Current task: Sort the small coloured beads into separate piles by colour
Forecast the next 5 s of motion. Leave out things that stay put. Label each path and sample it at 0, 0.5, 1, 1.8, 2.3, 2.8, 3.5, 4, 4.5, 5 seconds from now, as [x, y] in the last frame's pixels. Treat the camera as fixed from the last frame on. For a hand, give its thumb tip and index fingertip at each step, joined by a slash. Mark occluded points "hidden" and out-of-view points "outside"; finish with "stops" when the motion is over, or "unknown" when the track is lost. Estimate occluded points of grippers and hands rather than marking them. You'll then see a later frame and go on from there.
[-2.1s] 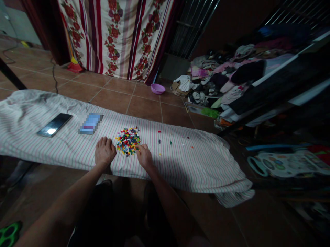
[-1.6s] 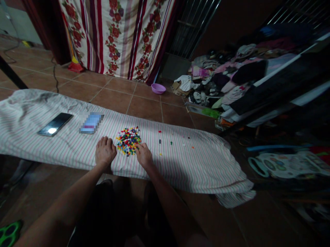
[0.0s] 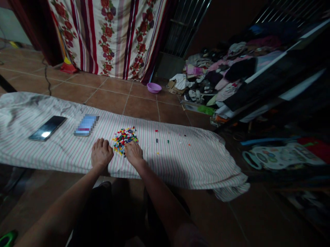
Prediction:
lime green bead: hidden hidden [129, 144] [168, 155] stops
right hand: [125, 148]/[124, 148] [126, 147]/[124, 147] [130, 146]/[128, 145] [169, 157]/[166, 155] [172, 157]/[168, 155] [172, 157]/[169, 153] [140, 153]/[136, 151] [136, 151]/[133, 149] [133, 151]/[133, 150] [131, 152]/[130, 152]

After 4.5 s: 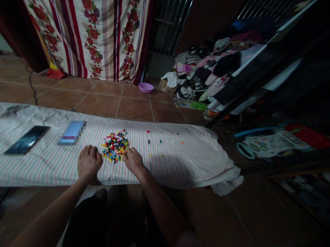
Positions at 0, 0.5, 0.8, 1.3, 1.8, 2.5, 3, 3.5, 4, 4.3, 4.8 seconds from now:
orange bead: hidden hidden hidden [124, 153] [142, 146] [183, 144] [183, 143] [180, 143] [182, 145] stops
right hand: [124, 155]/[124, 154] [122, 156]/[121, 156] [122, 156]/[121, 155] [124, 154]/[123, 155] [141, 148]/[139, 146] [184, 146]/[182, 144] [183, 145]/[182, 143] [180, 144]/[179, 142] [131, 151]/[129, 151] [122, 156]/[118, 155] [121, 156]/[119, 154]

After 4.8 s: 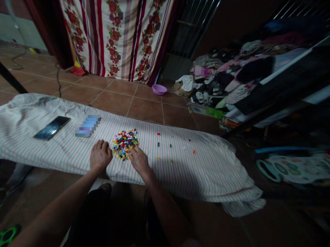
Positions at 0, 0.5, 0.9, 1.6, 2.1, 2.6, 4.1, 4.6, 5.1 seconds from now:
pale grey-blue bead: hidden [130, 148] [134, 150] [164, 148] [181, 159] stops
right hand: [130, 154]/[128, 152] [132, 151]/[130, 151] [134, 148]/[135, 148] [164, 149]/[164, 148] [183, 164]/[179, 161] [184, 165]/[180, 160] [125, 148]/[122, 148] [123, 149]/[119, 148] [124, 148]/[122, 146]

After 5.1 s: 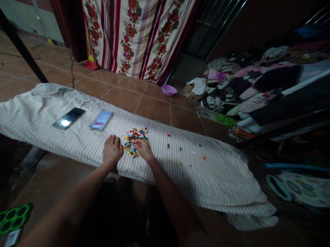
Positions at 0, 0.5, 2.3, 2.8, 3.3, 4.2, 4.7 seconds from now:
dark grey bead: [134, 143] [138, 144] hidden [170, 147] stops

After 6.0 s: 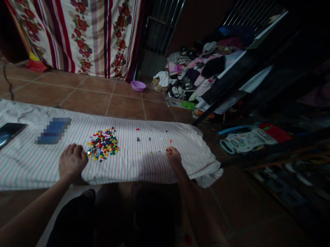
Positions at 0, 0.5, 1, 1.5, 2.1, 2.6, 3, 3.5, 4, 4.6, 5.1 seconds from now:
dark green bead: hidden hidden hidden hidden hidden hidden [112, 152] [144, 141] [151, 140] stops
right hand: [169, 153]/[166, 151] [170, 153]/[166, 150] [168, 149]/[165, 147] [133, 152]/[129, 152] [107, 159]/[105, 158] [109, 158]/[107, 156] [114, 155]/[112, 153] [145, 143]/[144, 142] [153, 141]/[151, 141] [153, 140]/[151, 138] [118, 153]/[116, 153]

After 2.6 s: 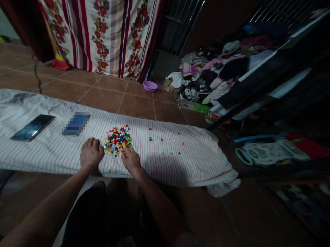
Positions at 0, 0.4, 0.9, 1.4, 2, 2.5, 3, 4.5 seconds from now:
dark green bead: hidden [127, 149] [157, 141] [164, 141] stops
dark green bead: hidden hidden hidden hidden hidden hidden [128, 149] [162, 140]
right hand: [123, 154]/[121, 152] [128, 152]/[126, 150] [157, 143]/[156, 142] [165, 143]/[163, 142] [165, 141]/[162, 139] [131, 151]/[130, 150] [129, 151]/[127, 151] [163, 143]/[160, 140]

